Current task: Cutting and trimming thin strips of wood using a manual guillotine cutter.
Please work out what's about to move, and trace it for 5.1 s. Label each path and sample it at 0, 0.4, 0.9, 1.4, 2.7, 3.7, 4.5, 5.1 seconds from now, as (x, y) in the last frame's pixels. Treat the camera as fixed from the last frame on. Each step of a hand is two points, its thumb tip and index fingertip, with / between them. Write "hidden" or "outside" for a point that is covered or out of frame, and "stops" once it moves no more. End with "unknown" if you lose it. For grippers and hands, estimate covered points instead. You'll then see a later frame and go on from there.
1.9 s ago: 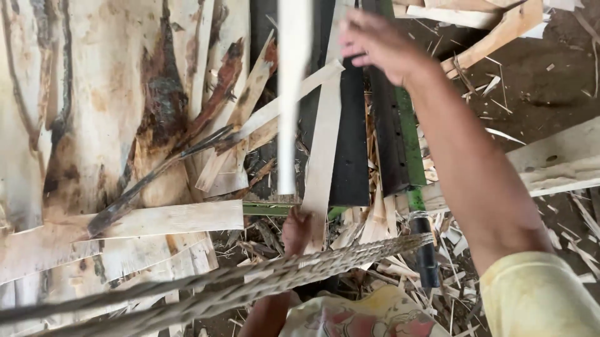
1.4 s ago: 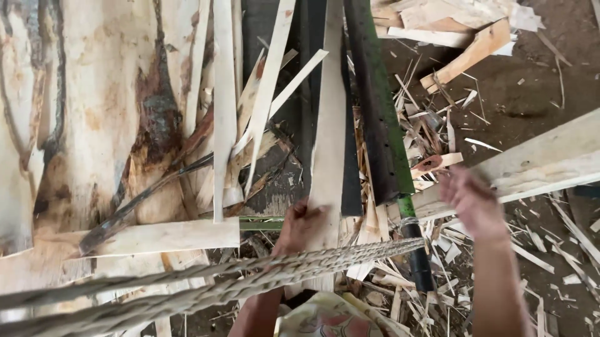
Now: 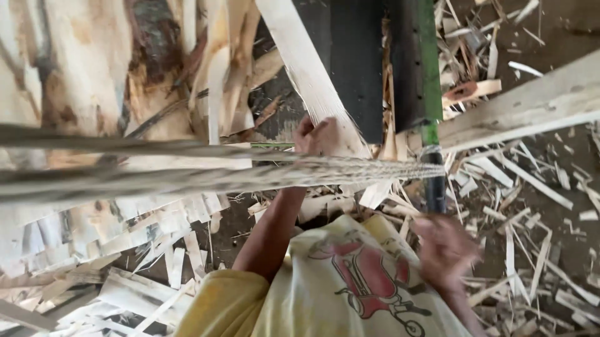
green guillotine blade lever: (418, 80) (418, 80) (418, 80) (418, 80) (418, 80) (424, 49) (411, 64) (408, 67)
long pale veneer strip: (309, 75) (308, 88) (279, 78) (321, 45) (370, 32) (385, 28) (375, 40) (371, 37)
left hand: (306, 168)/(314, 170) (307, 131)/(329, 134) (272, 113)/(309, 103) (336, 102)/(313, 82) (355, 121)/(344, 107) (374, 106)/(362, 78) (361, 98)/(358, 73) (324, 65)/(305, 39)
right hand: (424, 218)/(424, 208) (368, 197)/(366, 193) (349, 204)/(347, 201) (355, 188)/(343, 190) (352, 164)/(350, 164) (427, 186)/(442, 159) (416, 182)/(430, 159) (406, 184)/(426, 162)

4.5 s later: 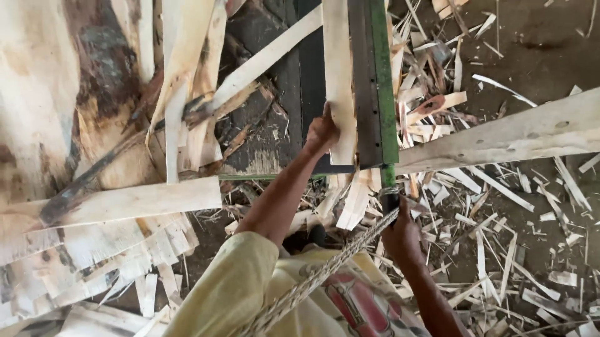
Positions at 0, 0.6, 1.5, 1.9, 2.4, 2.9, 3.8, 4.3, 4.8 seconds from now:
green guillotine blade lever: (377, 94) (374, 96) (367, 95) (371, 103) (376, 99) (356, 108) (372, 62) stops
long pale veneer strip: (338, 70) (333, 71) (333, 71) (333, 78) (332, 75) (326, 81) (328, 109) (310, 113) (316, 99)
left hand: (330, 124)/(325, 98) (288, 93)/(265, 68) (311, 122)/(297, 100) (342, 144)/(332, 115) (341, 142)/(331, 112) (340, 146)/(327, 116) (328, 182)/(320, 176) (303, 225)/(300, 221) (311, 206)/(307, 190)
right hand: (387, 218)/(400, 193) (376, 219)/(396, 195) (370, 220)/(390, 195) (373, 221)/(389, 198) (390, 214)/(397, 205) (363, 216)/(374, 198) (374, 224)/(367, 209) (351, 219)/(351, 222) (316, 254)/(316, 235)

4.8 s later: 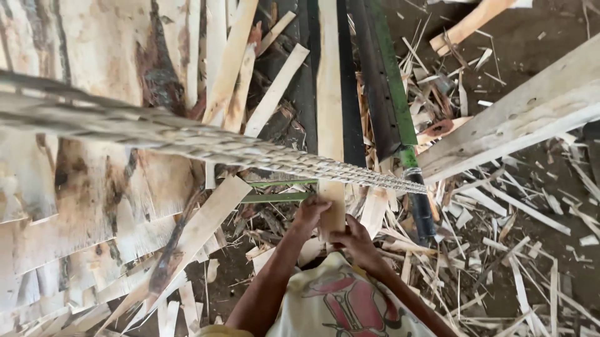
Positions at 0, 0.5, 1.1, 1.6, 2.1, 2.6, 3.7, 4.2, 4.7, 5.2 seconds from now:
green guillotine blade lever: (386, 89) (386, 89) (386, 89) (386, 89) (386, 89) (386, 89) (386, 89) (386, 89) (386, 89) (361, 102)
long pale veneer strip: (330, 103) (313, 98) (312, 103) (194, 137) outside hidden hidden hidden hidden hidden
tan veneer strip with knots: (231, 56) (231, 56) (231, 56) (231, 56) (231, 56) (231, 56) (197, 83) (281, 127) (237, 81) (209, 128)
left hand: (328, 202)/(325, 191) (327, 186)/(327, 182) (325, 189)/(322, 181) (236, 200)/(233, 191) outside (208, 198)/(189, 179) (271, 193)/(273, 193) (294, 124)/(296, 127) (288, 121)/(291, 119) (292, 139)/(289, 138)
right hand: (333, 235)/(333, 222) (335, 245)/(349, 217) (337, 247)/(338, 246) (310, 229)/(306, 225) (69, 215)/(70, 184) (243, 197)/(243, 190) (278, 168)/(275, 166) (339, 209)/(336, 203) (391, 200)/(381, 194) (410, 203)/(400, 191)

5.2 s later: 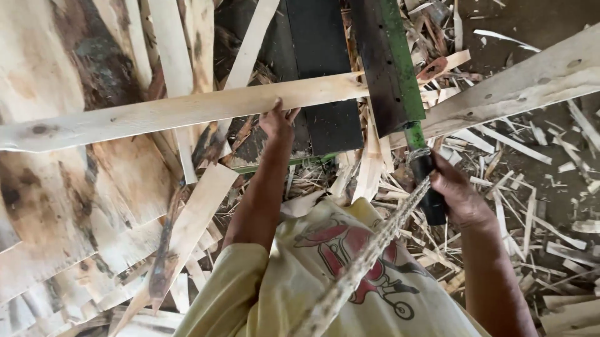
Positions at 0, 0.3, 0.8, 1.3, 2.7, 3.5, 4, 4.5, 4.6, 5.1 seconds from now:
green guillotine blade lever: (389, 75) (395, 68) (375, 81) (387, 59) (387, 59) (368, 68) (386, 37) stops
tan veneer strip with knots: (183, 110) (197, 118) (190, 110) (247, 59) (206, 85) (217, 92) (214, 108) (178, 156) (90, 161) hidden
left hand: (278, 99)/(274, 98) (286, 100)/(282, 98) (286, 94)/(283, 92) (275, 121)/(274, 124) (225, 82)/(222, 80) (228, 92)/(229, 90) (216, 110)/(213, 104) (179, 161)/(183, 153) (103, 175)/(101, 164) (163, 165)/(146, 153)
right hand: (427, 177)/(411, 160) (416, 186)/(420, 154) (388, 184)/(396, 163) (404, 180)/(405, 165) (412, 164)/(414, 151) (386, 184)/(393, 166) (390, 162)/(378, 151) (326, 165)/(324, 164) (276, 160)/(269, 159) (210, 183)/(207, 176)

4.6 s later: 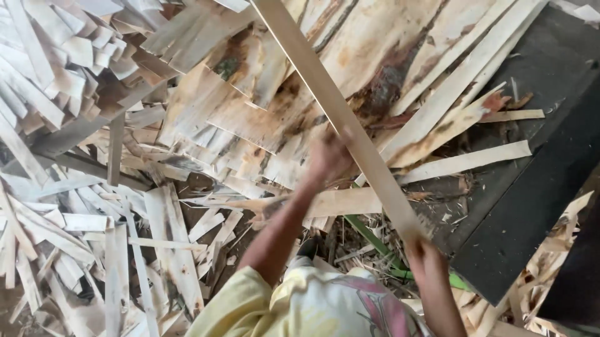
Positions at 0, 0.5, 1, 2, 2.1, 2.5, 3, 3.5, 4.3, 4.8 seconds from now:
green guillotine blade lever: (574, 276) (574, 276) (574, 276) (574, 276) (574, 276) (574, 276) outside outside outside outside
white veneer strip with tapered end: (455, 84) (455, 84) (485, 90) (548, 129) (547, 134) (508, 101) (441, 149) (435, 160) (544, 186) (489, 173)
left hand: (340, 135)/(341, 129) (360, 162)/(359, 147) (392, 157)/(385, 144) (477, 173)/(473, 176) (485, 163)/(483, 169) (472, 161)/(464, 155) (458, 191)/(452, 189) (459, 200)/(453, 198) (453, 212)/(449, 210) (388, 171)/(389, 162)
right hand: (416, 236)/(410, 229) (371, 201)/(369, 195) (408, 268)/(403, 263) (422, 269)/(423, 259) (424, 283)/(423, 275) (472, 323)/(467, 313) outside outside outside outside

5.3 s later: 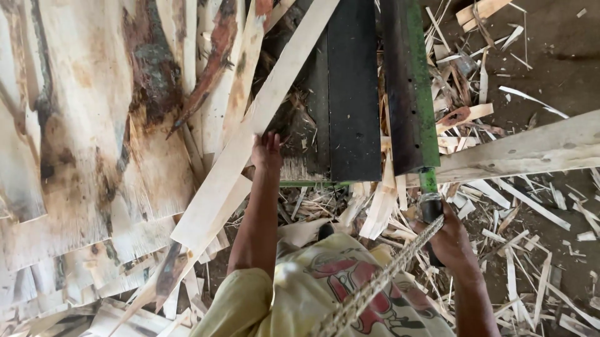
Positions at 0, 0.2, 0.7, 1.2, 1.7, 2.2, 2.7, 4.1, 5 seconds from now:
green guillotine blade lever: (411, 94) (412, 94) (407, 96) (407, 102) (388, 103) (397, 89) (378, 75) stops
white veneer strip with tapered end: (258, 117) (254, 125) (210, 104) (202, 95) (194, 97) (199, 99) (198, 126) hidden hidden
veneer strip with dark bark tail: (270, 76) (270, 76) (270, 76) (270, 76) (270, 76) (270, 76) (270, 76) (270, 76) (302, 96)
left hand: (254, 135)/(263, 131) (249, 139)/(257, 137) (203, 114)/(210, 114) (184, 100)/(191, 100) (189, 103)/(196, 103) (167, 110)/(175, 111) (179, 127)/(185, 128) (195, 191)/(183, 172) (209, 193)/(189, 173)
right hand: (412, 221)/(420, 207) (411, 220)/(419, 205) (406, 216)/(416, 199) (424, 228)/(432, 222) (396, 217)/(406, 203) (416, 220)/(399, 207) (331, 185)/(351, 152) (165, 214)/(160, 203) (235, 154)/(238, 153)

